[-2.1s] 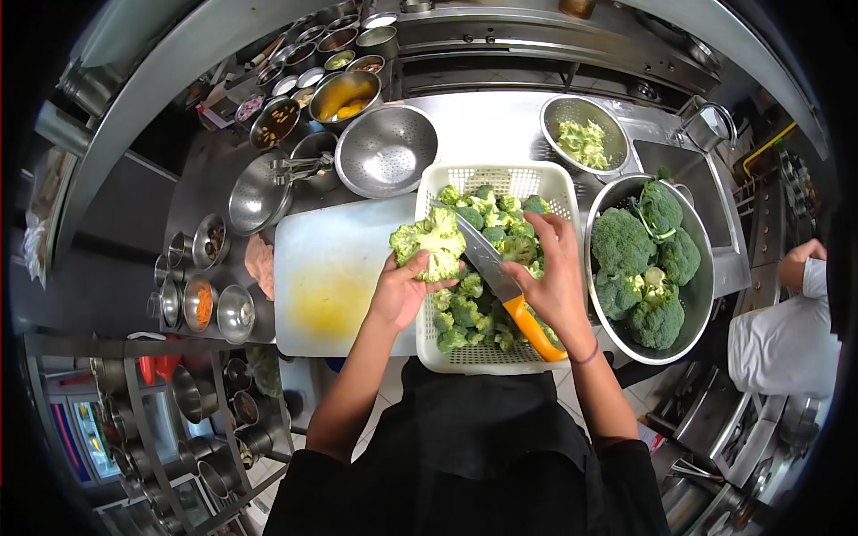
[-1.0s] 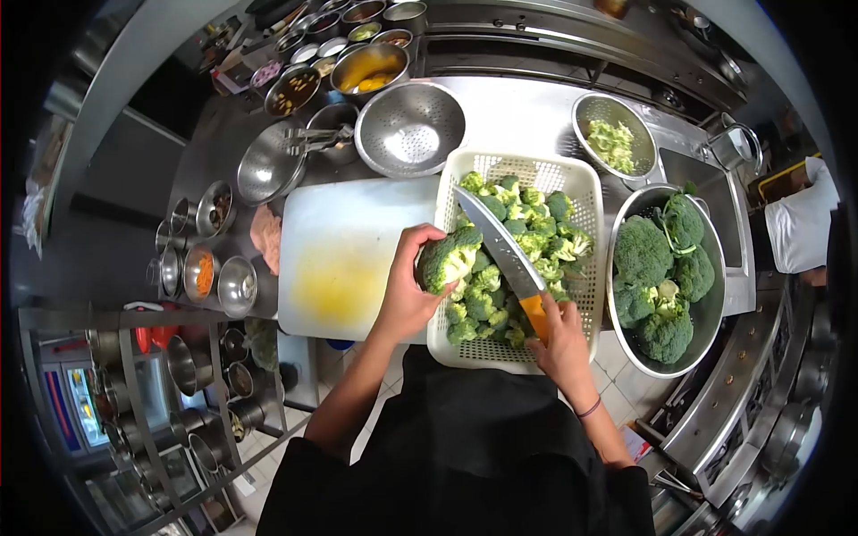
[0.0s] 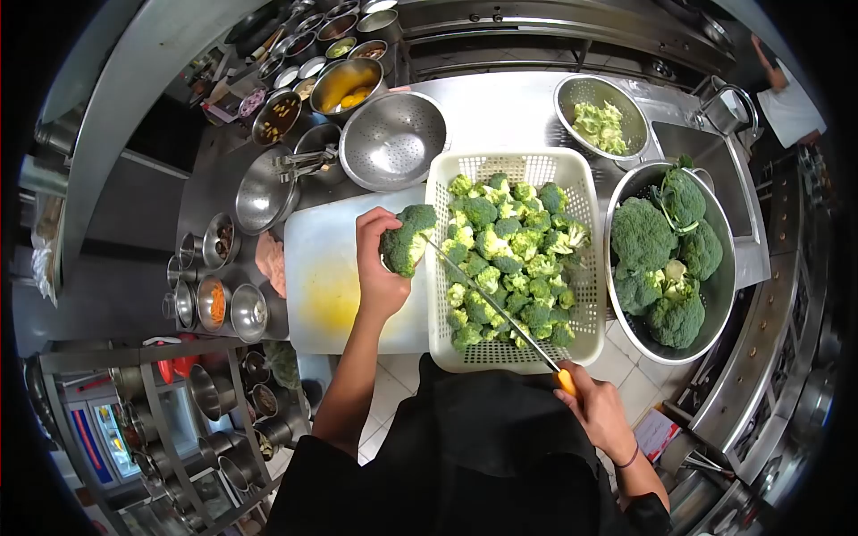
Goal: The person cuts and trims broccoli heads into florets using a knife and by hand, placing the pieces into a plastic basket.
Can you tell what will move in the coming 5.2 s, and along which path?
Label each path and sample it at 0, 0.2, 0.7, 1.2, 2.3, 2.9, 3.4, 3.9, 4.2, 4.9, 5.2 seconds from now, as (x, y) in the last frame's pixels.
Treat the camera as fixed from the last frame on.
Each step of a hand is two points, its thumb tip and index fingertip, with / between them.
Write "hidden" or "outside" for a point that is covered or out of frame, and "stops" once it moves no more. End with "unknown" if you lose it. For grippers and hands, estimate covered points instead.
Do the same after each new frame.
chef's knife with orange handle: (512, 324) (519, 329) (541, 298) (552, 290) (532, 322) (539, 290) (568, 278) (684, 328) (707, 310) (530, 211) (503, 220)
partly cut broccoli piece: (408, 240) (433, 242) (441, 235) (449, 236) (455, 240) (460, 257) (487, 245) (667, 276) (685, 280) (491, 264) (478, 272)
left hand: (417, 253)/(402, 225) (422, 262)/(429, 235) (432, 250)/(421, 217) (448, 251)/(434, 215) (447, 256)/(448, 228) (450, 260)/(454, 238) (501, 254)/(480, 229) (663, 279)/(672, 257) (674, 299)/(685, 251) (443, 225)/(511, 217) (422, 236)/(508, 225)
right hand: (559, 393)/(563, 366) (559, 393)/(562, 367) (561, 359)/(564, 352) (552, 356)/(569, 358) (550, 355)/(556, 344) (557, 342)/(565, 335) (578, 345)/(586, 335) (644, 392)/(656, 382) (669, 345)/(681, 339) (528, 301)/(536, 286) (517, 305)/(523, 293)

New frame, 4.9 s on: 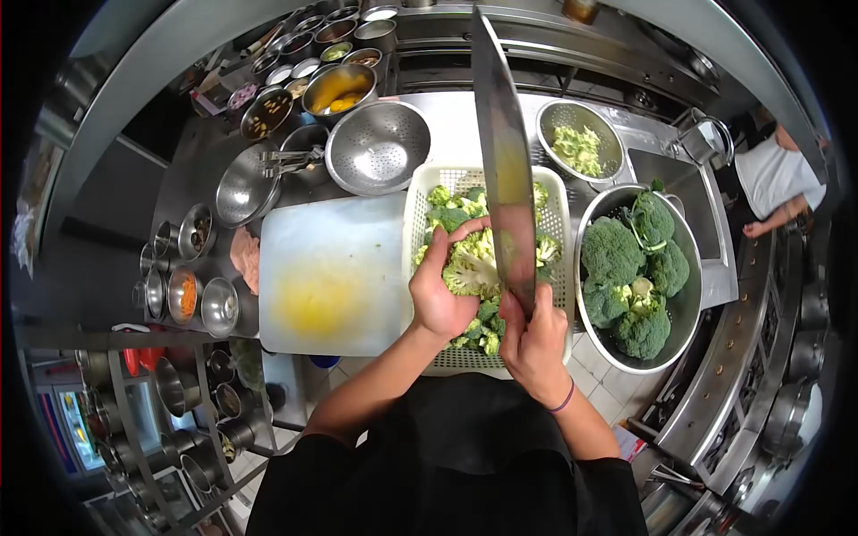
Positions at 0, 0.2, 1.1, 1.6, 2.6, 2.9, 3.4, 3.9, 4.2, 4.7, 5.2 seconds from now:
chef's knife with orange handle: (512, 214) (489, 223) (505, 270) (557, 348) (657, 349) (669, 307) (556, 273) (503, 264) (521, 275) (492, 256) (483, 279)
partly cut broccoli piece: (471, 265) (461, 269) (438, 305) hidden hidden hidden hidden hidden hidden hidden hidden
broccoli head with leafy stalks: (652, 220) (652, 220) (652, 220) (648, 223) (611, 149) (559, 241) (486, 251) (444, 245) (431, 230) (423, 263) (439, 301)
left hand: (429, 225)/(491, 223) (412, 231)/(489, 229) (434, 297)/(465, 254) (650, 252)/(664, 225) (657, 159)/(644, 143) (584, 251)/(583, 228) (507, 304)/(470, 236) (458, 299)/(411, 226) (450, 273)/(412, 233) (383, 237)/(420, 221) (410, 252)/(443, 251)
right hand: (503, 301)/(512, 286) (493, 305)/(500, 293) (499, 313)/(505, 305) (564, 377)/(569, 365) (656, 400)/(659, 391) (671, 370)/(677, 365) (576, 333)/(586, 325) (515, 327)/(526, 317) (522, 310)/(517, 307) (533, 323)/(543, 318) (503, 330)/(510, 328)

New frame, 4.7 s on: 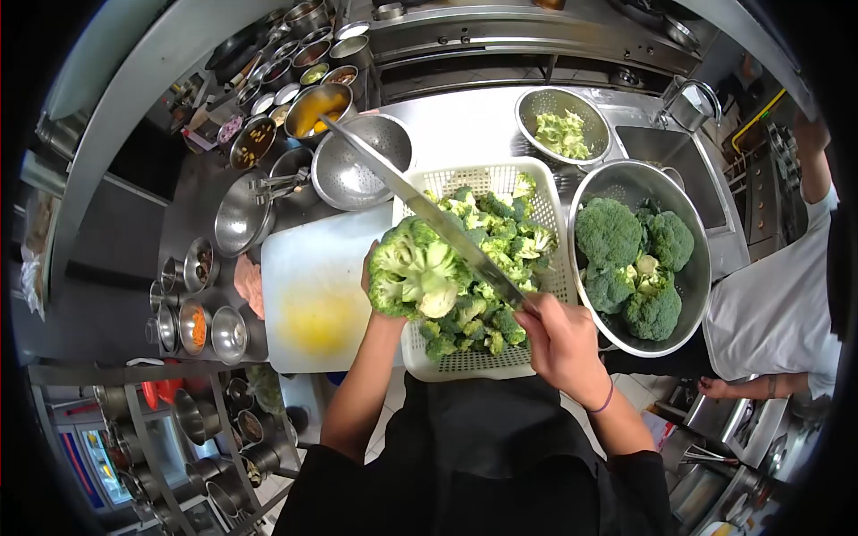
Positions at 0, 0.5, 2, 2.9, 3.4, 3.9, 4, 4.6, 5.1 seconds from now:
chef's knife with orange handle: (469, 251) (469, 276) (469, 275) (529, 254) (535, 253) (441, 272) (453, 259) (451, 270) (437, 265)
broccoli head with leafy stalks: (417, 269) (432, 306) (451, 307) (416, 307) (406, 300) (412, 286) (423, 279) (414, 285) (408, 284)
left hand: (370, 247)/(403, 227) (396, 259)/(428, 254) (399, 289)/(436, 263) (371, 318)/(399, 290) (366, 305)/(394, 275) (387, 303)/(405, 267) (400, 298)/(411, 260) (390, 286)/(414, 254) (381, 297)/(400, 253)
right hand: (522, 315)/(530, 308) (495, 327)/(503, 323) (498, 324)/(505, 317) (534, 310)/(543, 305) (544, 300)/(551, 293) (470, 330)/(481, 321) (479, 312)/(488, 306) (471, 323)/(480, 304) (468, 321)/(477, 301)

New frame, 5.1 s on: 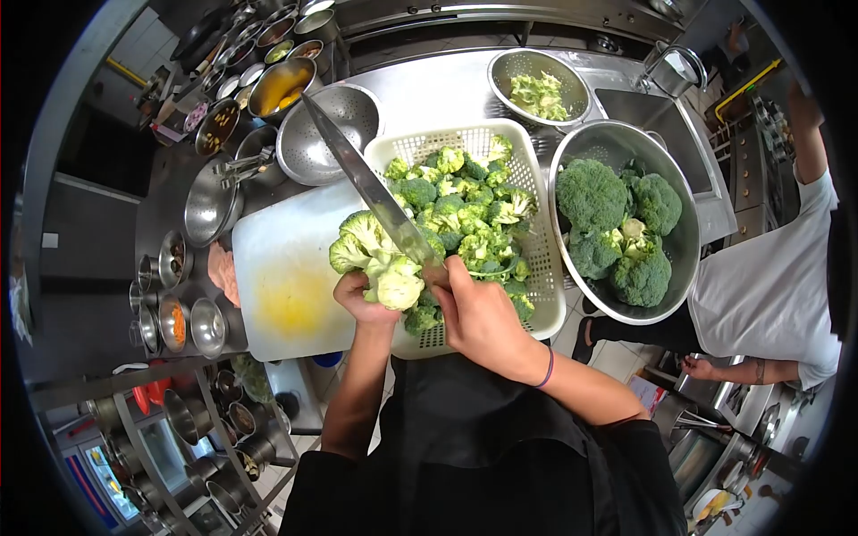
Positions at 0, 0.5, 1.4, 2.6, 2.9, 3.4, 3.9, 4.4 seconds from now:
chef's knife with orange handle: (406, 234) (458, 208) (383, 252) (403, 231) (392, 241) (422, 254) (415, 268) (402, 273)
broccoli head with leafy stalks: (378, 257) (394, 253) (427, 250) (389, 238) (377, 240) (385, 248) (322, 277) (336, 300)
left hand: (350, 273)/(368, 225) (362, 274)/(372, 223) (402, 275)/(400, 217) (398, 269)/(366, 222) (399, 270)/(340, 227) (403, 272)/(338, 221) (302, 312)/(307, 268) (321, 342)/(328, 285)
right hand: (443, 294)/(452, 272) (485, 259)/(489, 254) (474, 280)/(474, 270) (465, 277)/(475, 272) (471, 293)/(477, 285) (477, 291)/(481, 281) (483, 313)/(478, 286) (409, 182)/(371, 174)

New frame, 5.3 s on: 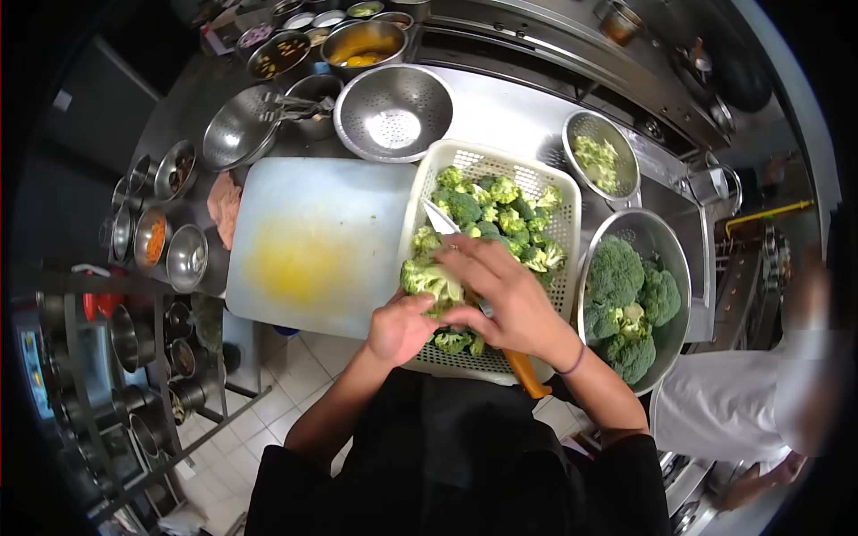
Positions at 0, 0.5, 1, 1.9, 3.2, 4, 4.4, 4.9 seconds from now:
chef's knife with orange handle: (485, 308) (485, 308) (485, 308) (485, 308) (485, 308) (485, 308) (485, 308) (500, 298)
broccoli head with leafy stalks: (432, 284) (461, 297) (483, 282) (509, 280) (448, 297) (439, 284) (398, 275) (409, 246)
left hand: (423, 297)/(443, 262) (456, 330)/(476, 297) (472, 319)/(485, 268) (493, 304)/(498, 247) (458, 327)/(442, 269) (456, 308)/(438, 259) (390, 284)/(406, 245) (381, 262)/(400, 226)
right hand: (445, 315)/(447, 251) (475, 314)/(476, 283) (488, 308)/(490, 267) (628, 180)/(606, 187) (479, 339)/(486, 267) (470, 309)/(501, 298) (524, 324)/(554, 280) (510, 358)/(516, 317)

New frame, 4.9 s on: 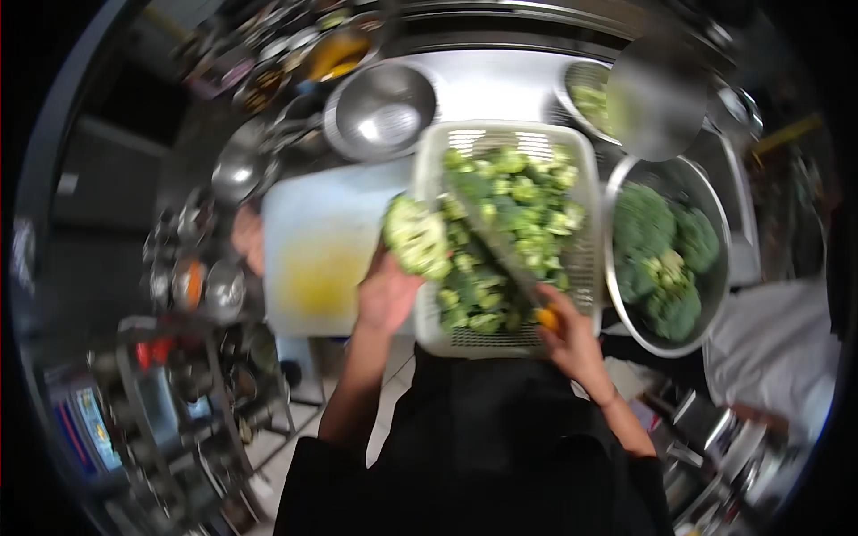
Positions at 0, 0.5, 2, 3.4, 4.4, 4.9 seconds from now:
chef's knife with orange handle: (512, 271) (513, 296) (530, 308) (553, 263) (547, 281) (542, 306)
broccoli head with leafy stalks: (416, 236) (390, 233) (437, 225) (440, 230) (452, 235) (421, 236)
left hand: (390, 257)/(405, 218) (389, 243)/(377, 212) (449, 247)/(424, 210) (405, 242)/(431, 202) (429, 243)/(436, 212) (414, 247)/(407, 218)
right hand: (543, 330)/(542, 287) (566, 359)/(563, 322) (556, 368)/(555, 336) (571, 305)/(562, 292) (560, 337)/(566, 342) (587, 365)/(594, 358)

